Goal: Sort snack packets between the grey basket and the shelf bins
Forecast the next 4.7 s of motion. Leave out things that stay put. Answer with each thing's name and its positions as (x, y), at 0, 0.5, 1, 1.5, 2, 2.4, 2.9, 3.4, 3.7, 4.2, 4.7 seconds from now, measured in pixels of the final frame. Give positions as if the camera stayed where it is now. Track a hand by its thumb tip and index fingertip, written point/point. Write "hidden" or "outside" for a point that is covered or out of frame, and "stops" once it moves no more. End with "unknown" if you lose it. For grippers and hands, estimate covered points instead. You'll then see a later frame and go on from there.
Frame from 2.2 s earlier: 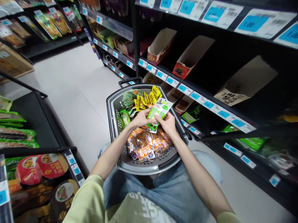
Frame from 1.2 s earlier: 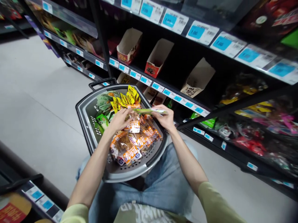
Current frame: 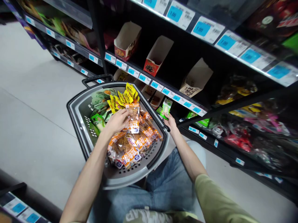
green and white snack packet: (98, 121) (98, 121) (98, 121) (98, 121) (98, 121) (92, 121) (94, 123) (112, 110) (125, 123) (133, 108) (124, 113)
left hand: (130, 118)/(131, 116) (130, 118)/(131, 117) (126, 118)/(130, 117) (121, 121)/(129, 117) (113, 119)/(118, 114) (102, 125)/(102, 118) (100, 127)/(105, 124) (117, 119)/(120, 123) (139, 133)/(140, 135) (131, 117)/(134, 118) (122, 110)/(122, 110)
right hand: (164, 113)/(166, 111) (167, 110)/(168, 109) (167, 111)/(167, 110) (155, 114)/(155, 111) (155, 117)/(155, 114) (155, 122)/(156, 119) (154, 127)/(154, 120) (135, 120)/(133, 120) (132, 119)/(132, 121) (141, 116)/(143, 113) (122, 132)/(125, 125)

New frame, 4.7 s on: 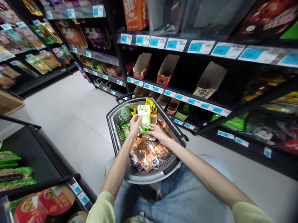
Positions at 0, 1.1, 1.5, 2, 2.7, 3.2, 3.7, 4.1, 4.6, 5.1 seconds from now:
green and white snack packet: (144, 118) (150, 126) (150, 126) (152, 132) (153, 132) (153, 131) (153, 129) (153, 129) (156, 126) (154, 122)
left hand: (143, 115)/(142, 116) (149, 120)/(148, 119) (149, 119)/(148, 119) (153, 123)/(152, 123) (157, 129)/(156, 125) (158, 129)/(156, 125) (158, 132)/(156, 127) (157, 131)/(156, 125) (157, 134)/(156, 129) (154, 124)/(155, 124)
right hand: (144, 131)/(146, 127) (151, 120)/(151, 121) (150, 121)/(150, 120) (152, 120)/(153, 119) (152, 119)/(159, 122) (153, 119)/(158, 119) (154, 117)/(159, 118) (154, 117)/(159, 117) (157, 114)/(162, 115) (152, 121)/(154, 118)

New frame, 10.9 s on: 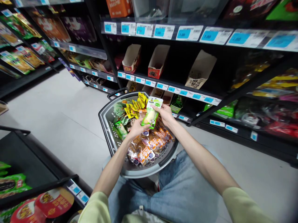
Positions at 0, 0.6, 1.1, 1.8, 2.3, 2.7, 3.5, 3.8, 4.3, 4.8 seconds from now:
green and white snack packet: (152, 112) (152, 112) (152, 113) (152, 112) (147, 109) (144, 114) (142, 116) (142, 119) stops
left hand: (154, 126)/(151, 122) (152, 126)/(150, 122) (153, 127)/(151, 123) (153, 125)/(151, 124) (151, 122)/(149, 121) (145, 117)/(145, 114) (142, 116)/(142, 113) (141, 115)/(141, 113) (142, 116)/(142, 114) (143, 117)/(143, 115)
right hand: (152, 106)/(154, 104) (151, 107)/(154, 104) (152, 107)/(155, 105) (151, 108)/(154, 105) (148, 114)/(152, 110) (146, 117)/(149, 113) (145, 116)/(146, 114) (145, 118)/(145, 117) (146, 118)/(146, 119) (146, 119)/(148, 121)

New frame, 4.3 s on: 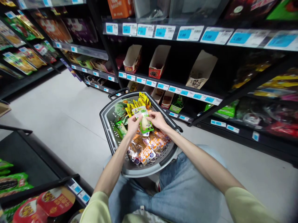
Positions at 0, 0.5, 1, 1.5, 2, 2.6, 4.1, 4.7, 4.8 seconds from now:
green and white snack packet: (143, 120) (143, 120) (143, 120) (146, 112) (145, 111) (147, 113) stops
right hand: (147, 118)/(147, 119) (147, 119)/(149, 120) (147, 118)/(147, 119) (146, 112)/(148, 112) (148, 109)/(150, 107) (147, 111)/(151, 108) (144, 117)/(148, 115) (144, 118)/(146, 114) (144, 118)/(146, 114)

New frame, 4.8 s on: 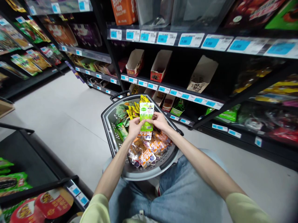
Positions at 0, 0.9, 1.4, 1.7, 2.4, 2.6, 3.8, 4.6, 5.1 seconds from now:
green and white snack packet: (147, 116) (147, 116) (146, 116) (146, 116) (146, 116) (147, 116) (149, 112) stops
right hand: (145, 120)/(147, 116) (146, 120)/(149, 119) (146, 121)/(149, 119) (145, 120)/(149, 119) (145, 121)/(150, 119) (146, 121)/(150, 119) (149, 122)/(153, 118) (149, 125)/(154, 121) (147, 125)/(152, 120)

